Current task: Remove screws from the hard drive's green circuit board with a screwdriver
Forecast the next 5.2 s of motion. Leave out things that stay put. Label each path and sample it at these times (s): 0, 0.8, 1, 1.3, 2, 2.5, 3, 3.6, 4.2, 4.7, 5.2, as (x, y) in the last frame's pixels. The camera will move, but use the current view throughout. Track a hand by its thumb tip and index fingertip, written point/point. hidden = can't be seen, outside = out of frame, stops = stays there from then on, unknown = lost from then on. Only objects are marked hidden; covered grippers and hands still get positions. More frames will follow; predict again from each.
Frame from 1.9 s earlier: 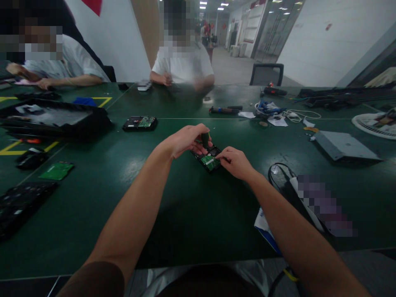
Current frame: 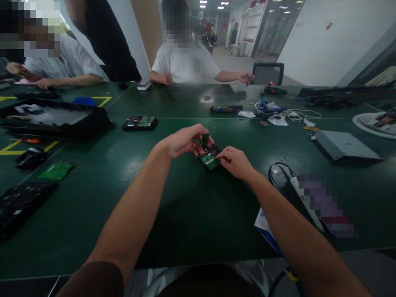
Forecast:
black and yellow screwdriver: (204, 141) (202, 137) (205, 137) (202, 137) (202, 136) (201, 135) (204, 135) (199, 133) (199, 132) (207, 134) (206, 136)
left hand: (208, 130)/(213, 142) (206, 125)/(209, 134) (208, 124)/(212, 138) (205, 124)/(210, 137) (204, 124)/(210, 137) (204, 122)/(208, 135) (206, 123)/(209, 135) (200, 122)/(203, 132) (202, 122)/(205, 124) (213, 124)/(216, 127) (214, 124)/(212, 129)
right hand: (222, 159)/(215, 158) (221, 158)/(215, 158) (221, 158)/(215, 158) (222, 159)/(216, 158) (222, 158)/(215, 158) (222, 158)/(215, 158) (222, 156)/(215, 156) (224, 156)/(215, 154) (222, 155)/(219, 154) (222, 155)/(219, 154) (235, 145)/(232, 145)

